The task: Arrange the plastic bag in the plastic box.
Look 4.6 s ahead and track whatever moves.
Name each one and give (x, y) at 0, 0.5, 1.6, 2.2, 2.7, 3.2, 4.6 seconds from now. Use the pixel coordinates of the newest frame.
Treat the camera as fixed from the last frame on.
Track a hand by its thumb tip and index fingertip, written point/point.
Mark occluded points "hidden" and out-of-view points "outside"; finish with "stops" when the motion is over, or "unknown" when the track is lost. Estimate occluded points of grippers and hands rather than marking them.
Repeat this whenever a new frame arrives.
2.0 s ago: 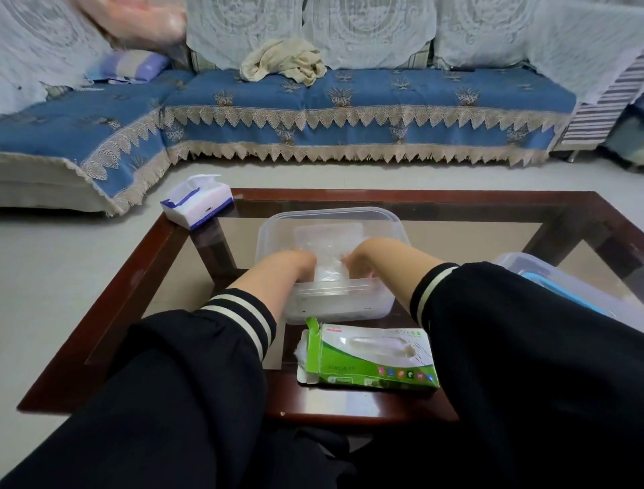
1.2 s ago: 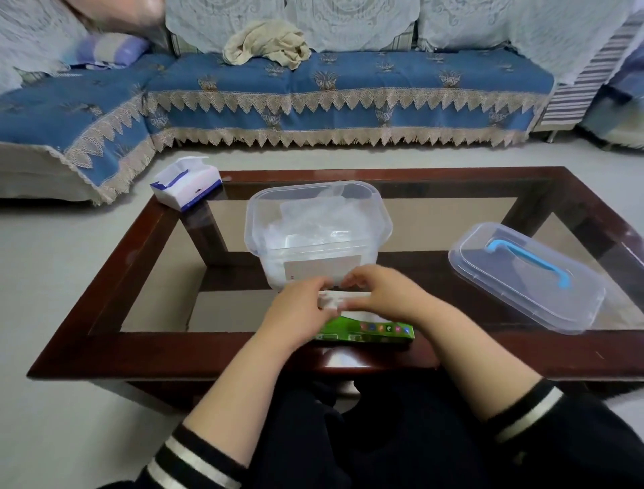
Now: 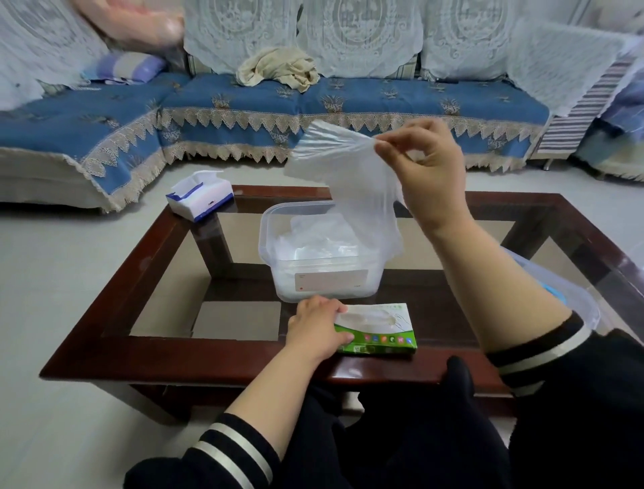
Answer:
green and white glove packaging box: (362, 329) (366, 331) (360, 330) (354, 331) (352, 326) (355, 328) (350, 334)
clear plastic glove: (354, 181) (310, 239) (320, 224) stops
clear plastic glove: hidden hidden (352, 316) (356, 310) (341, 298) (345, 296) (368, 314)
left hand: (352, 330)/(343, 304) (351, 328)/(343, 302) (353, 329)/(345, 298) (351, 331)/(343, 301) (351, 330)/(342, 306) (351, 332)/(344, 307) (363, 284)/(358, 293)
right hand: (378, 148)/(380, 139) (314, 242)/(313, 240) (349, 309)/(355, 306) (358, 290)/(358, 292) (344, 277)/(346, 280) (343, 278)/(346, 282) (369, 349)/(377, 287)

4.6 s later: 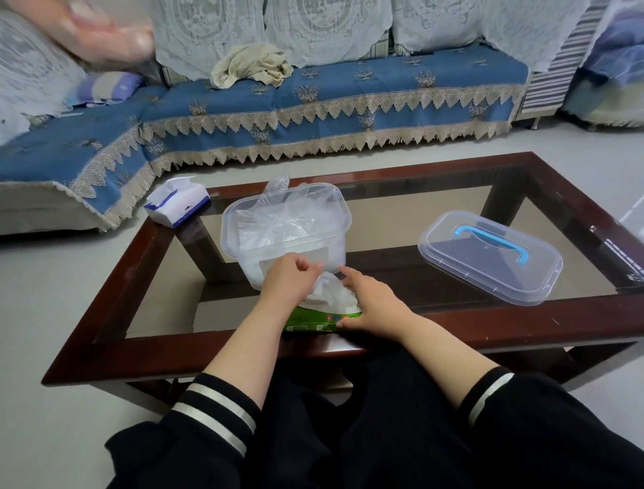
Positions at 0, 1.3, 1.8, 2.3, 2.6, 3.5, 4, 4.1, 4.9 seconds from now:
clear plastic glove: (327, 290) (304, 185) (293, 214) (299, 218) (299, 221) (283, 223) stops
clear plastic glove: hidden hidden hidden hidden hidden hidden hidden (313, 293) (325, 270)
left hand: (320, 263)/(315, 273) (268, 165)/(258, 118) (264, 228)/(241, 203) (260, 212)/(253, 198) (250, 213)/(273, 210) (259, 243)/(267, 234) (302, 305)/(304, 277) (313, 312)/(309, 278) (313, 312)/(312, 289)
right hand: (334, 323)/(339, 266) (338, 319)/(342, 268) (338, 319)/(340, 270) (332, 317)/(333, 271) (308, 286)/(315, 285) (301, 241)/(299, 230) (306, 308)/(309, 294) (307, 305)/(309, 292) (345, 248)/(338, 252)

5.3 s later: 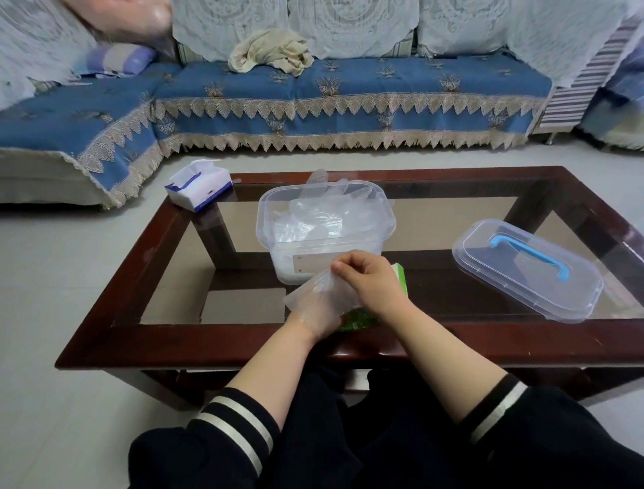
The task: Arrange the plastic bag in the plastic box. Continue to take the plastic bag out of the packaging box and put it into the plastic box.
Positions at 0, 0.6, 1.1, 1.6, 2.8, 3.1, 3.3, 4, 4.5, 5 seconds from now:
green and white glove packaging box: (357, 313) (348, 309) (337, 307) (343, 301) (344, 301) (346, 302) (352, 300) (352, 300) (352, 300) (358, 300)
clear plastic glove: (322, 295) (341, 282) (338, 265) (338, 160) (338, 206) (343, 208) (339, 211) (319, 221) (332, 209) (332, 209)
left hand: (338, 310)/(334, 284) (315, 242)/(339, 273) (318, 220)/(323, 232) (283, 133)/(288, 116) (316, 209)/(304, 198) (324, 197)/(331, 201) (328, 206)/(329, 212) (289, 244)/(297, 233) (322, 223)/(325, 219) (347, 293)/(340, 276)
right hand: (332, 264)/(332, 268) (352, 290)/(358, 265) (359, 316)/(357, 267) (360, 314)/(372, 257) (351, 314)/(362, 272) (351, 304)/(364, 264) (364, 219)/(361, 219) (348, 232)/(340, 225) (376, 209)/(366, 203) (411, 175)/(400, 195)

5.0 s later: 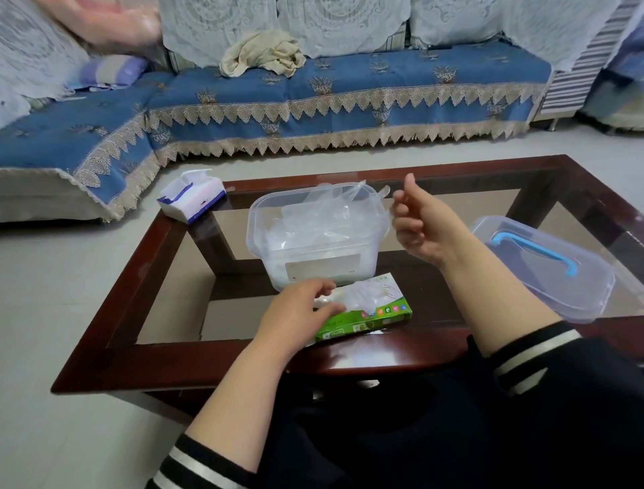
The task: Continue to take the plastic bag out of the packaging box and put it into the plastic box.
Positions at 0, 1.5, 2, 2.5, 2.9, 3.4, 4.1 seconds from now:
clear plastic glove: (364, 296) (370, 290) (385, 285) (346, 307) (386, 227) (373, 271) (354, 265)
left hand: (343, 304)/(336, 287) (360, 330)/(354, 283) (368, 343)/(361, 287) (362, 340)/(360, 295) (362, 295)/(361, 284) (396, 270)/(371, 242) (304, 220)/(318, 235)
right hand: (403, 178)/(393, 200) (376, 264)/(394, 251) (399, 273)/(398, 292) (352, 295)/(335, 296) (421, 206)/(398, 209) (395, 226)/(382, 236) (392, 219)/(372, 221)

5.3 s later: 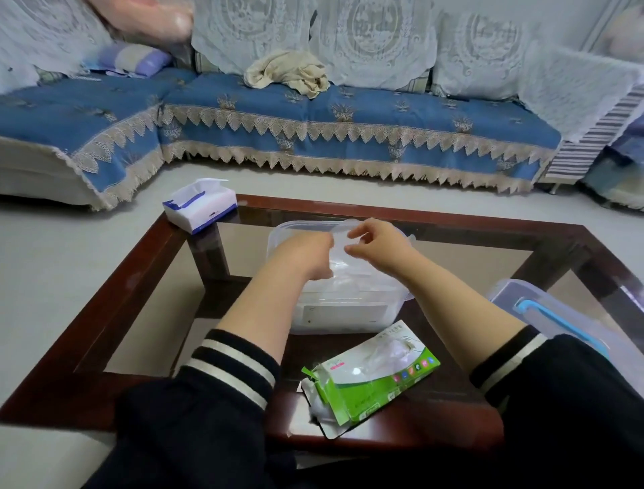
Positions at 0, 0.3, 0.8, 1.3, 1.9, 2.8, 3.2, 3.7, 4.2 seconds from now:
clear plastic glove: hidden hidden hidden hidden (374, 360) (374, 294) (379, 282) (370, 243) (340, 264)
clear plastic glove: hidden hidden hidden hidden hidden (406, 348) (419, 343) (468, 281) (448, 306)
left hand: (328, 270)/(331, 242) (314, 288)/(317, 274) (327, 263)/(336, 260) (375, 409)/(354, 349) (371, 393)/(368, 344) (379, 287)/(370, 235) (393, 255)/(382, 222) (351, 190)/(368, 182) (303, 270)/(321, 253)
right hand: (344, 250)/(348, 236) (358, 290)/(351, 260) (371, 251)/(368, 252) (369, 380)/(360, 358) (377, 339)/(381, 349) (406, 304)/(411, 260) (418, 285)/(419, 293) (525, 281)/(508, 274) (487, 288)/(498, 266)

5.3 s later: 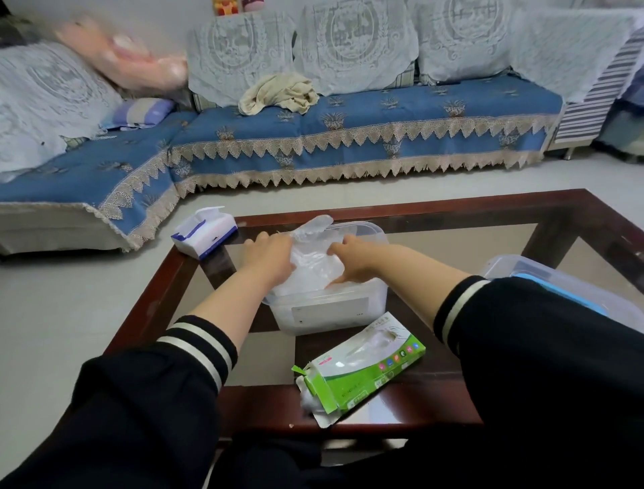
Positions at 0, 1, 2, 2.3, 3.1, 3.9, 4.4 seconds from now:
green and white glove packaging box: (362, 367) (358, 373) (367, 372) (373, 362) (376, 368) (375, 365) (370, 365)
clear plastic glove: hidden (347, 357) (361, 351) (343, 281) (307, 267) (316, 262) (316, 262)
left hand: (292, 258)/(290, 240) (346, 340)/(335, 318) (366, 383)/(357, 357) (362, 382)/(349, 334) (357, 381)/(350, 333) (360, 381)/(352, 331) (363, 382)/(357, 334)
right hand: (326, 283)/(328, 246) (345, 336)/(346, 331) (352, 325)/(353, 334) (376, 242)/(373, 236) (321, 257)/(320, 256) (339, 227)/(336, 229) (351, 352)/(356, 344)

